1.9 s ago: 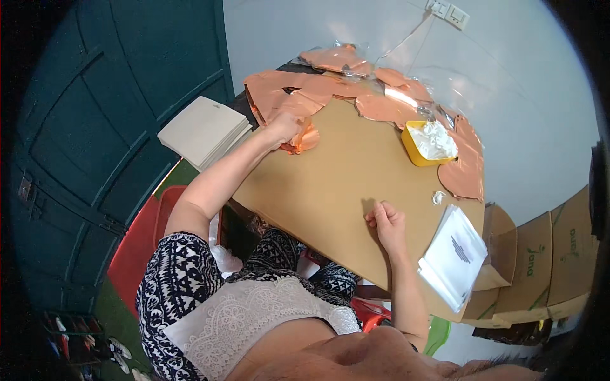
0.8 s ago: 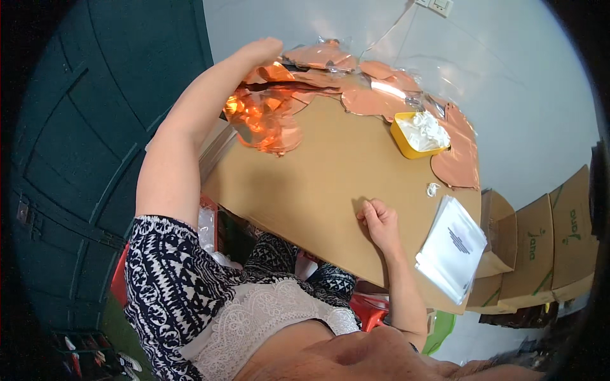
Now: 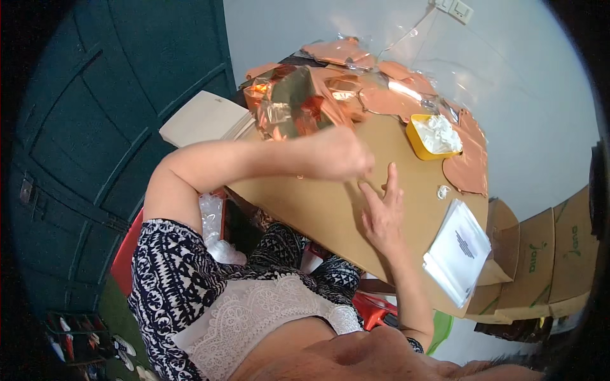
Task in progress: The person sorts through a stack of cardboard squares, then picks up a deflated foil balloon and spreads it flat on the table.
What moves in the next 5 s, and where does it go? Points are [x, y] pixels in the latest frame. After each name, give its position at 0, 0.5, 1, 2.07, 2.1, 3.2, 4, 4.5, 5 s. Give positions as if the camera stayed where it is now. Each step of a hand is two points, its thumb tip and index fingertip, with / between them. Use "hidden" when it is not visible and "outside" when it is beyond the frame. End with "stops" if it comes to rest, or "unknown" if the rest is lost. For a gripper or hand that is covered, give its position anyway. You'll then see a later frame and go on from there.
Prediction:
copper foil number 4 balloon: [305, 110] [318, 148] [307, 193] [315, 170] [314, 170] [335, 178] stops
stack of copper foil number balloons: [264, 71] [264, 71] [264, 71] [304, 83] [303, 83] [298, 93] stops
large brown cardboard sheet: [356, 186] [356, 186] [356, 186] [356, 186] [356, 186] [356, 186] [380, 213] [391, 208] [393, 206]
left hand: [355, 167]/[358, 162] [332, 207]/[328, 192] [288, 152]/[290, 150] [314, 79]/[282, 57] [313, 78]/[280, 57] [296, 111]/[299, 113] [214, 170]/[223, 172] [220, 164]/[223, 166] [223, 165]/[227, 170]
right hand: [368, 207]/[369, 192] [358, 204]/[368, 173] [338, 218]/[342, 182] [332, 245]/[339, 213] [330, 243]/[339, 212] [486, 272]/[482, 267] [472, 299]/[468, 295] [468, 296]/[462, 301] [471, 291]/[463, 295]

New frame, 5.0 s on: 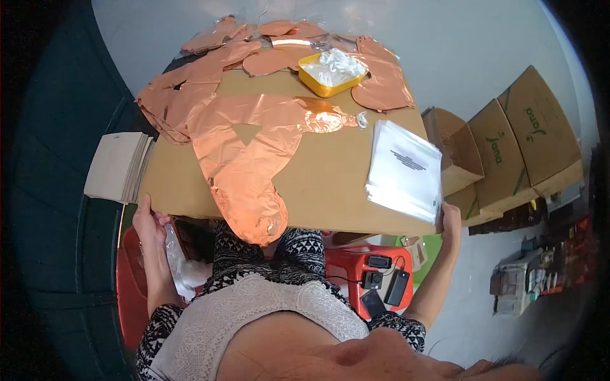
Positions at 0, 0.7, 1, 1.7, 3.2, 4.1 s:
large brown cardboard sheet: [300, 154] [299, 157] [299, 156] [290, 153] [285, 154] [288, 158]

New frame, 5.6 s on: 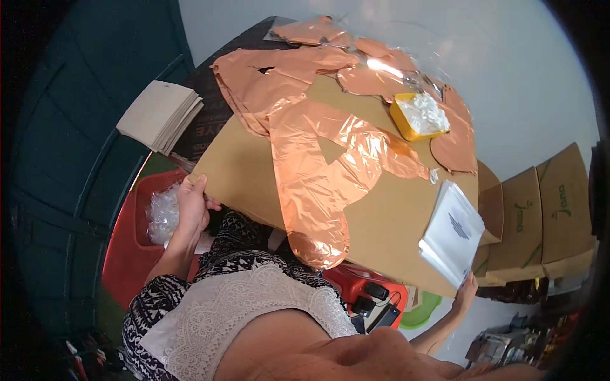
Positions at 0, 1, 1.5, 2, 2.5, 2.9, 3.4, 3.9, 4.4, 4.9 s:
stack of copper foil number balloons: [267, 79] [267, 79] [267, 79] [267, 79] [269, 81] [273, 81] [268, 82] [275, 82] [221, 4] [228, 55]
large brown cardboard sheet: [370, 192] [373, 196] [377, 193] [377, 191] [332, 148] stops
left hand: [202, 173]/[208, 174] [206, 169]/[210, 178] [208, 169]/[205, 180] [203, 169]/[187, 184] [224, 46]/[218, 59] [237, 54]/[220, 68] [230, 52]/[222, 64] [238, 66]/[236, 66] outside [255, 66]/[253, 65]
right hand: [470, 273]/[462, 273] [471, 271]/[464, 270] [471, 270]/[463, 268] [477, 270]/[465, 276] [457, 226]/[456, 213] [371, 193]/[367, 187] [365, 195]/[361, 191] [365, 197]/[361, 193] stops

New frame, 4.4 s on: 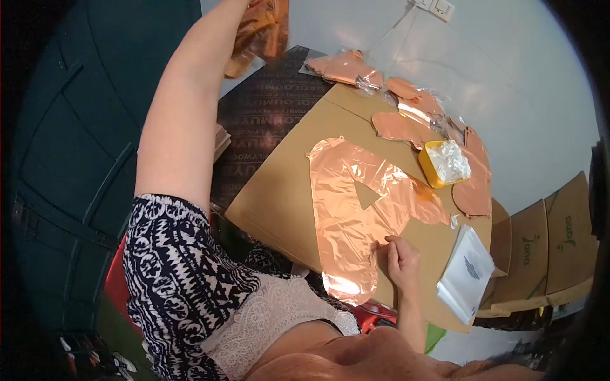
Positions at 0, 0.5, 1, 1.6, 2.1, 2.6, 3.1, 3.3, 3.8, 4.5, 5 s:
stack of copper foil number balloons: [262, 29] [266, 83] [268, 89] [272, 90] [274, 92] stops
large brown cardboard sheet: [372, 197] [372, 197] [372, 197] [372, 197] [372, 197] [372, 197] [374, 202] [377, 208] [381, 209] [381, 201] [380, 202]
left hand: outside [293, 98]/[291, 97] [292, 112]/[291, 109] [298, 114]/[295, 112] [299, 117]/[295, 113] [295, 122]/[295, 118] [271, 166]/[265, 164] [251, 177]/[242, 168] [252, 183]/[247, 176] [256, 184]/[251, 181] [256, 184]/[250, 184]
right hand: [395, 244]/[391, 241] [394, 243]/[391, 241] [392, 244]/[389, 242] [391, 242]/[388, 241] [391, 242]/[387, 240] [425, 257]/[421, 253] [477, 327]/[479, 324] [476, 325]/[475, 319] [471, 318]/[472, 306] stops

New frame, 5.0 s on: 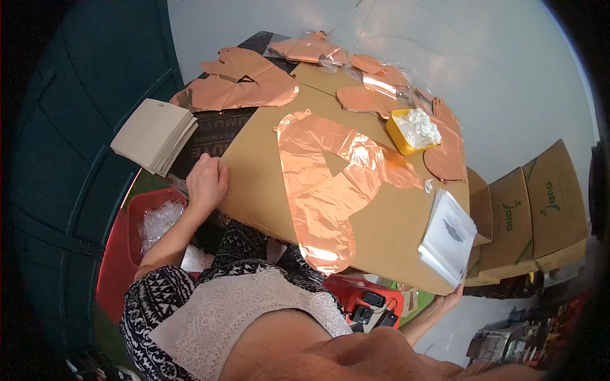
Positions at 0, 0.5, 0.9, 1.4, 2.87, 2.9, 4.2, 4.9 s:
large brown cardboard sheet: [349, 170] [348, 170] [348, 171] [349, 170] [345, 171] [344, 170] [338, 165] [338, 165]
left hand: [224, 166]/[219, 167] [222, 163]/[218, 162] [224, 167]/[219, 167] [226, 164]/[221, 165] [226, 169]/[216, 169] [226, 169]/[216, 168] [239, 107]/[245, 91] [252, 103]/[243, 84]
right hand: [461, 283]/[461, 272] [461, 286]/[459, 275] [462, 285]/[459, 274] [460, 283]/[460, 271] [442, 215]/[445, 204] [432, 205]/[436, 193] [379, 176]/[379, 167] [377, 180]/[373, 176]

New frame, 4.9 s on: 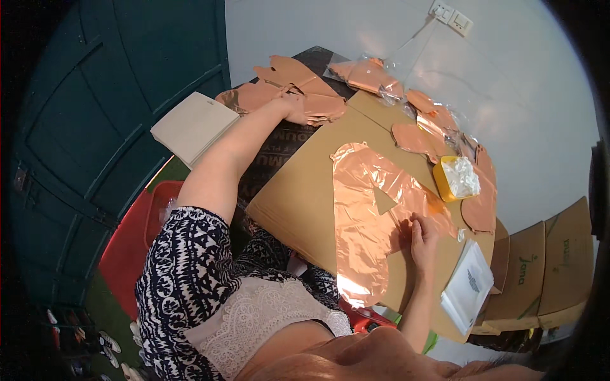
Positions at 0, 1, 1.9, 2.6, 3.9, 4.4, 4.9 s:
left hand: [306, 120]/[299, 98] [303, 116]/[304, 112] [317, 125]/[308, 117] [315, 117]/[311, 114] [293, 124]/[309, 114] [299, 121]/[310, 112] [313, 117]/[311, 118]

